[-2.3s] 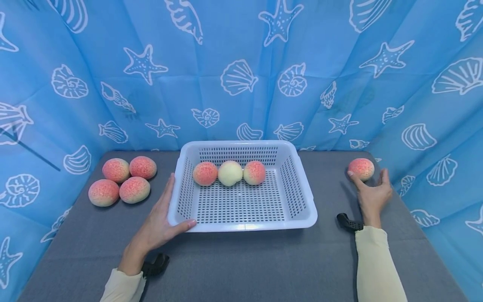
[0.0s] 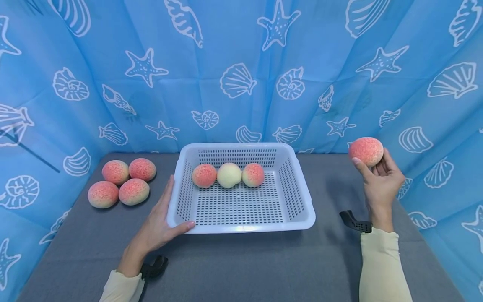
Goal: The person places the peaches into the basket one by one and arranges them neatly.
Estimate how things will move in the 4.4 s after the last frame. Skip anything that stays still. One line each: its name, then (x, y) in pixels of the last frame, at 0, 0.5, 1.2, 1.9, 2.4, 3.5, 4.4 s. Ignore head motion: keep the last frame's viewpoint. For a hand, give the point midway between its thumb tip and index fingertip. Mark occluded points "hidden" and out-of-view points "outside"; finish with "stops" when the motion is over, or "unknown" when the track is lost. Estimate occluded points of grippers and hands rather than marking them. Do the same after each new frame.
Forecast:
pink peach: (366, 152) (337, 151) (287, 165) (261, 180) (226, 166) (207, 207) (202, 212)
right hand: (371, 151) (344, 152) (295, 167) (269, 181) (232, 167) (212, 205) (208, 211)

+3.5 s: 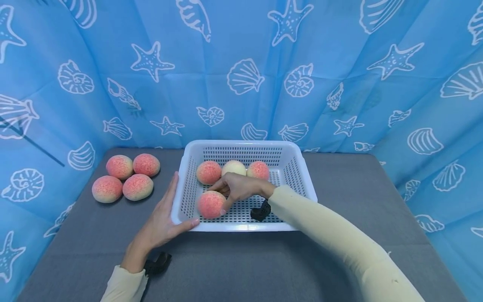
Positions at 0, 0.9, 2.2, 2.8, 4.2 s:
right hand: (216, 203) (213, 209) (239, 175) (309, 177) (308, 198)

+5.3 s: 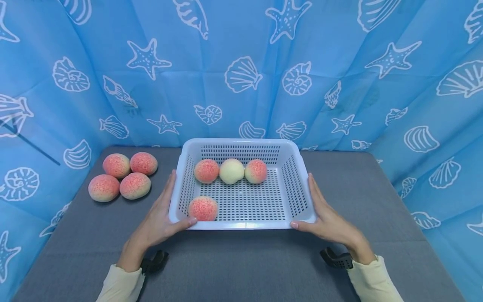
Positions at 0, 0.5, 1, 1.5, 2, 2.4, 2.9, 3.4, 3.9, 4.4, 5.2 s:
pink peach: (103, 188) (103, 188) (103, 188) (103, 188) (103, 188) (103, 188) (103, 188) (104, 188) (98, 188) (95, 167) (179, 171)
left hand: (191, 192) (191, 193) (191, 193) (167, 186) (148, 182) (129, 181) (90, 188) (102, 185) (96, 184) (94, 165) (177, 169)

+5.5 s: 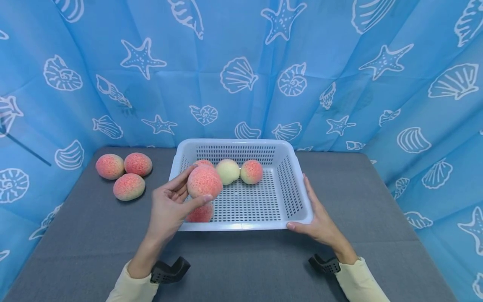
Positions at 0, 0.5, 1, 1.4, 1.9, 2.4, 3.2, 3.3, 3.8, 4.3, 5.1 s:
pink peach: (205, 182) (231, 193) (233, 205) (233, 207) stops
left hand: (206, 180) (237, 188) (246, 203) (243, 205) (240, 203) (239, 202) (237, 203) (237, 203) (233, 195) (220, 188) (129, 165)

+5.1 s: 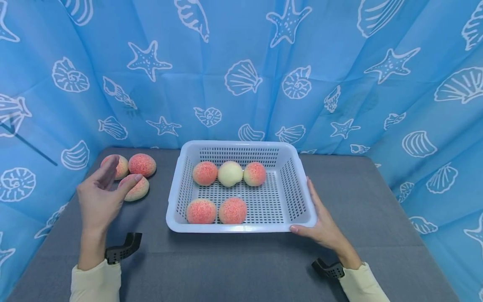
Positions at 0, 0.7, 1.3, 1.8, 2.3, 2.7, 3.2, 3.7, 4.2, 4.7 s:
pink peach: (134, 188) (134, 188) (133, 188) (133, 187) (134, 186) (121, 172) (130, 168) (190, 177) (247, 198) (268, 204)
left hand: (133, 166) (132, 177) (134, 183) (136, 184) (136, 182) (124, 171) (136, 166) (195, 174) (256, 196) (277, 203)

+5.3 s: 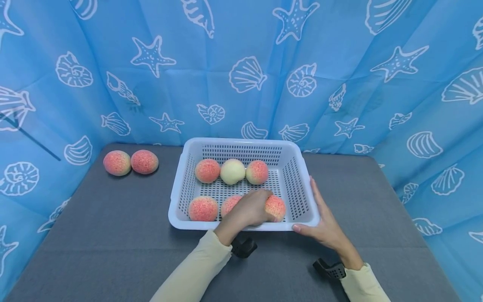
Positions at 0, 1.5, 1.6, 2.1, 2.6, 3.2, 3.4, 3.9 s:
pink peach: (272, 208) (262, 210) stops
left hand: (280, 207) (248, 195) (244, 192) (179, 160) (140, 157) (149, 157) (148, 157) (147, 162)

